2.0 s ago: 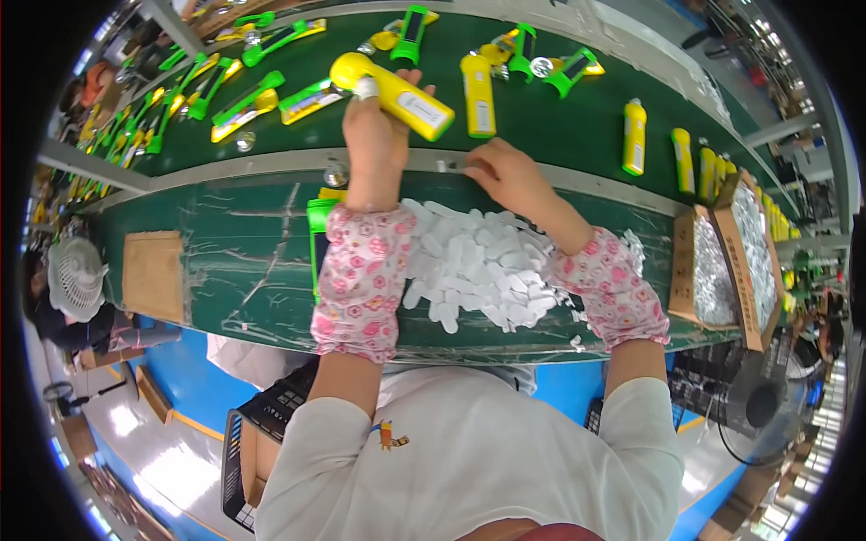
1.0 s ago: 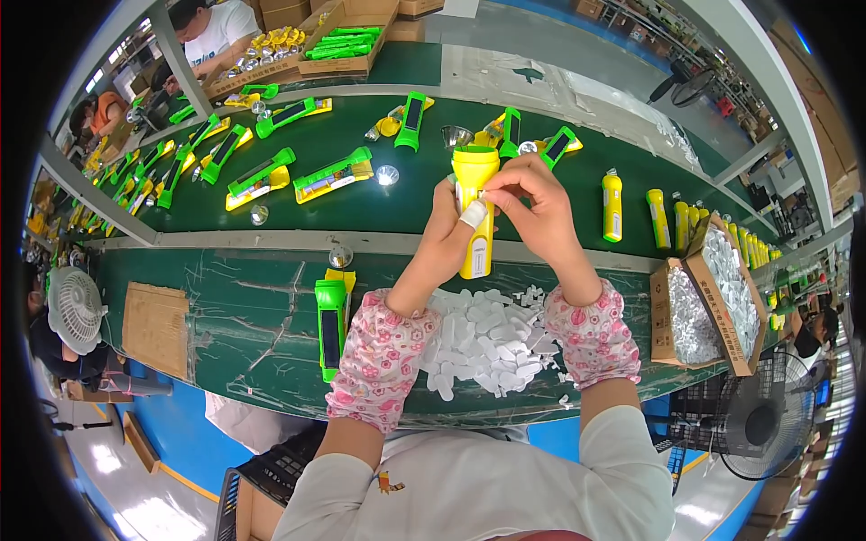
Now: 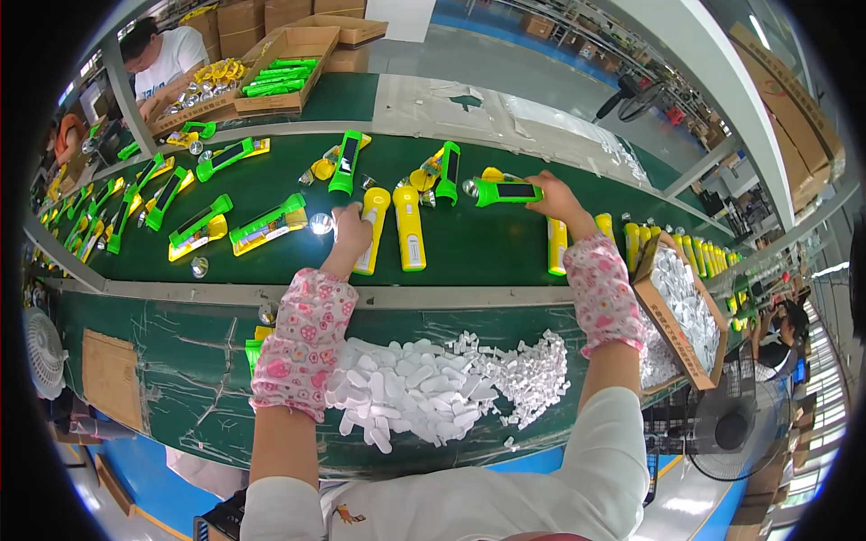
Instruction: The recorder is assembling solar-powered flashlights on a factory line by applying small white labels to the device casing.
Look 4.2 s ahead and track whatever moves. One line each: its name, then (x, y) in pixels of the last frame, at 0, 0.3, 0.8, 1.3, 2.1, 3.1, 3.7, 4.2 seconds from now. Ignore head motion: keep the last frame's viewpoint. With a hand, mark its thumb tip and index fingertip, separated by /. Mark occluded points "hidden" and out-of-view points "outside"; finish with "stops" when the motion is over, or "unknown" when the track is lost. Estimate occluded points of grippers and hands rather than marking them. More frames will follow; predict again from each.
yellow and green flashlight: (369, 230) (358, 267) stops
yellow and green flashlight: (509, 191) (485, 212) (352, 255) (380, 260) (453, 322) (389, 277) (383, 276) (387, 268)
white oval plastic piece: hidden hidden hidden (450, 332) (456, 310) hidden (378, 281) (386, 250)
left hand: (371, 222)/(364, 212) (430, 242)/(444, 249) (345, 239)/(360, 222) (342, 234)/(384, 216) (448, 305)/(462, 273) (373, 254)/(381, 242) (371, 258)/(386, 248) (374, 244)/(398, 241)
right hand: (530, 208)/(526, 187) (507, 258)/(516, 234) (427, 327)/(432, 298) (460, 334)/(454, 324) (459, 321)/(467, 280) (435, 290)/(425, 268) (418, 310)/(415, 269) (422, 306)/(404, 276)

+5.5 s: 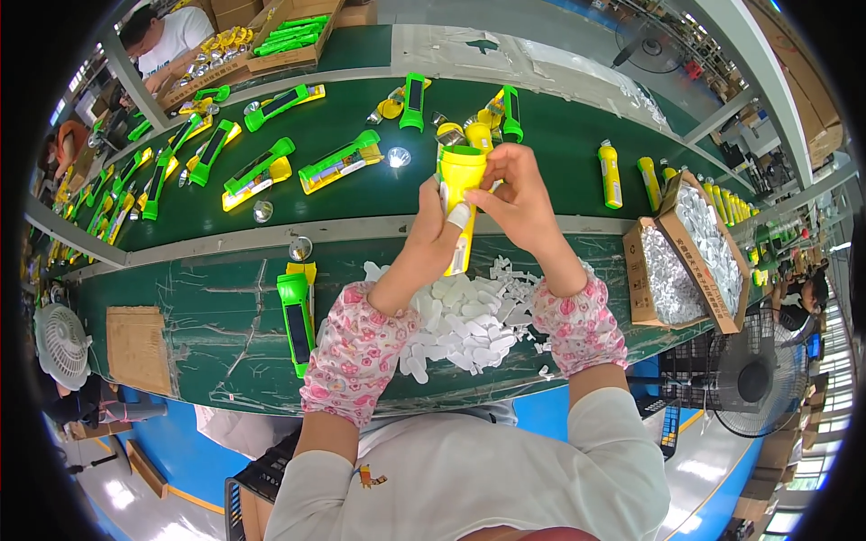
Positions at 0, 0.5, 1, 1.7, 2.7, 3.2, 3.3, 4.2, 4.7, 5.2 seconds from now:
yellow and green flashlight: (459, 206) (532, 167) (537, 158) (556, 171) stops
yellow and green flashlight: (509, 114) (509, 114) (519, 85) (414, 183) (488, 225) (489, 242) (486, 240) (404, 198) (426, 192) (390, 202)
left hand: (463, 207)/(452, 177) (540, 156)/(531, 160) (529, 154)/(517, 141) (388, 159)/(413, 152) (462, 204)/(485, 180) (484, 220)/(486, 196) (483, 219)/(481, 196) (398, 186)/(414, 171) (402, 175)/(425, 172) (370, 168)/(387, 172)
right hand: (468, 194)/(486, 161) (511, 94)/(493, 80) (543, 109)/(539, 87) (473, 256)/(487, 257) (497, 204)/(491, 195) (498, 220)/(504, 188) (492, 222)/(498, 189) (444, 235)/(444, 192) (447, 243)/(441, 200) (527, 276)/(537, 268)

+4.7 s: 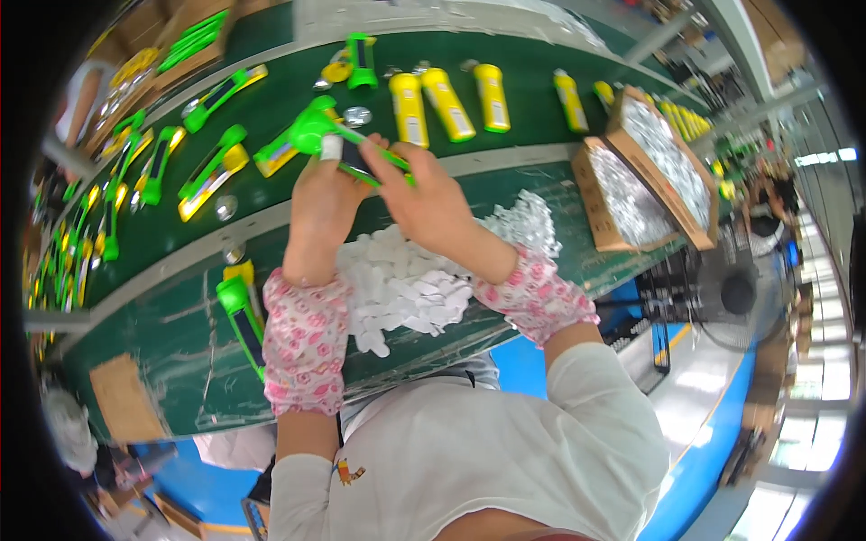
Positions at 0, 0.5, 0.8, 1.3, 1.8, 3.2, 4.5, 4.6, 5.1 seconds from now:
yellow and green flashlight: (349, 145) (325, 160) (368, 159) (366, 164) (378, 172) (557, 106) stops
yellow and green flashlight: (279, 150) (279, 150) (279, 150) (279, 150) (279, 150) (347, 160) (376, 154) (371, 151) (352, 159)
small white switch button: hidden hidden (475, 162) (394, 147) hidden hidden hidden hidden hidden
left hand: (330, 137)/(355, 129) (297, 138)/(318, 138) (349, 142)/(376, 135) (391, 163)/(383, 138) (387, 162)/(386, 138) (337, 156)/(333, 146) (340, 145)/(372, 122) (340, 146)/(367, 124) (335, 148)/(340, 137)
right hand: (389, 195)/(372, 151) (489, 217)/(497, 207) (457, 179)/(458, 168) (403, 150)/(406, 133) (394, 156)/(405, 111) (389, 144)/(374, 112) (376, 144)/(372, 126) (373, 151)/(368, 127) (387, 158)/(376, 140)

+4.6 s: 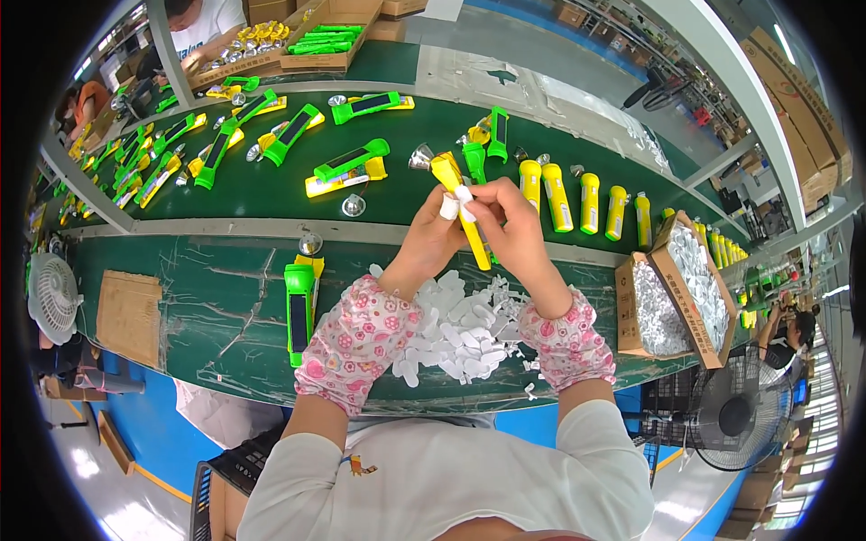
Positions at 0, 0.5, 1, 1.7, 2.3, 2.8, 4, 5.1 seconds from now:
yellow and green flashlight: (468, 208) (449, 208) (438, 197) (436, 213) (479, 234) (477, 231) hidden hidden
yellow and green flashlight: (495, 134) (495, 134) (495, 134) (495, 134) (495, 134) (495, 134) (485, 189) (483, 214)
left hand: (446, 195)/(469, 185) (437, 194)/(441, 187) (435, 191)/(447, 196) (424, 186)/(438, 187) (472, 220)/(478, 209) (478, 221)/(476, 206) (461, 180)/(477, 179) (449, 190)/(487, 191)
right hand: (471, 209)/(474, 189) (478, 219)/(472, 201) (452, 242)/(456, 203) (492, 287)/(499, 275) (514, 260)/(515, 253) (483, 212)/(503, 200) (486, 216)/(507, 174) (516, 244)/(514, 234)

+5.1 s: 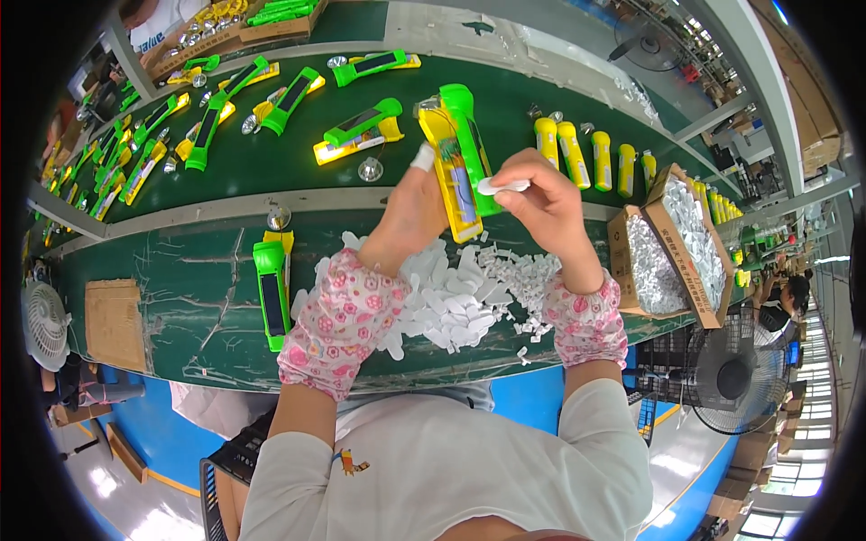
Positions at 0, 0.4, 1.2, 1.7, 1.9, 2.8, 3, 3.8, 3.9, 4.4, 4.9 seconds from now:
yellow and green flashlight: (459, 160) (487, 181) (436, 162) (424, 178) (421, 175) (393, 167) (404, 167) (448, 178) (460, 183) (466, 186) (508, 129)
yellow and green flashlight: (359, 131) (359, 131) (359, 131) (359, 131) (359, 131) (359, 131) (359, 131) (359, 131) (359, 131) (359, 131) (402, 124)
white oval plastic piece: (502, 185) (488, 179) (433, 167) (404, 161) (392, 160) hidden hidden hidden hidden hidden hidden
small white switch button: hidden hidden hidden hidden hidden hidden hidden (480, 237) (493, 200) (477, 176) hidden
left hand: (424, 141)/(465, 139) (471, 171)/(494, 153) (414, 141)/(434, 139) (418, 157)/(429, 152) (422, 160)/(433, 153) (381, 135)/(397, 143) (388, 132)/(402, 137) (443, 163)/(457, 152) (456, 174)/(465, 158) (470, 191)/(466, 164) (456, 124)/(441, 105)
right hand: (500, 194)/(497, 182) (498, 179)/(492, 147) (479, 181)/(478, 154) (476, 194)/(470, 172) (463, 205)/(462, 174) (502, 230)/(497, 211) (485, 245)/(483, 229) (491, 234)/(492, 228) (494, 204)/(496, 199) (479, 180)/(493, 160) (506, 161)/(519, 136)

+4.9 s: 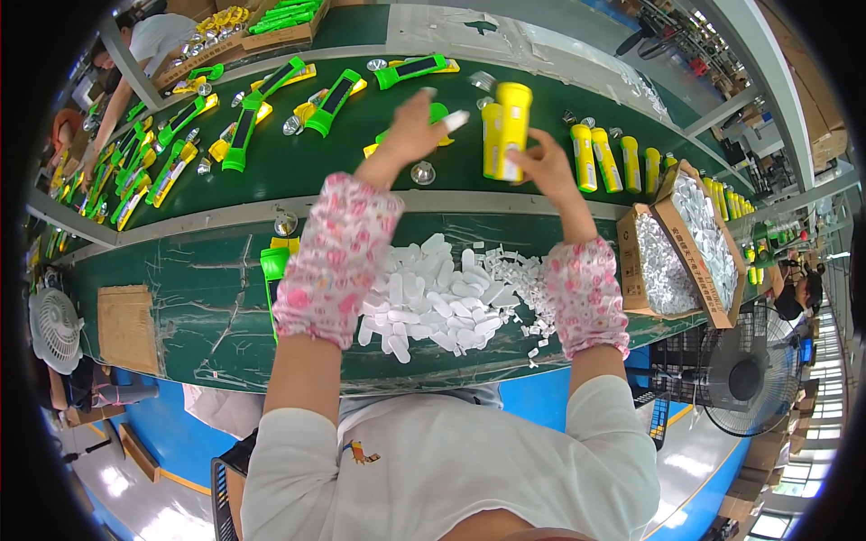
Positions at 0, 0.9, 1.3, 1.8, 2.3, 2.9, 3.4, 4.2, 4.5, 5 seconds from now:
yellow and green flashlight: (510, 133) (552, 156) stops
yellow and green flashlight: (407, 131) (422, 167) (419, 173) (428, 173) (427, 172) (400, 162) (389, 173) (385, 164) (438, 177) (455, 191)
white oval plastic piece: hidden hidden hidden (469, 152) (443, 159) (396, 172) (390, 171) hidden hidden hidden
small white switch button: hidden hidden hidden hidden hidden hidden hidden hidden (495, 204) (465, 174)
left hand: (462, 129)/(448, 110) (407, 155)/(410, 151) (410, 164)/(429, 169) (418, 152)/(443, 151) (420, 159)/(438, 136) (390, 147)/(400, 141) (374, 152)/(400, 142) (372, 139)/(392, 142) (429, 160)/(443, 154) (464, 188)/(458, 166)
right hand: (513, 165)/(526, 140) (459, 168)/(457, 126) (446, 249)/(437, 238) (470, 161)/(468, 146) (449, 162)/(441, 138) (466, 166)/(463, 143) (440, 204)/(433, 163) (496, 247)/(489, 236) (498, 206)/(493, 201) (470, 177)/(475, 162)

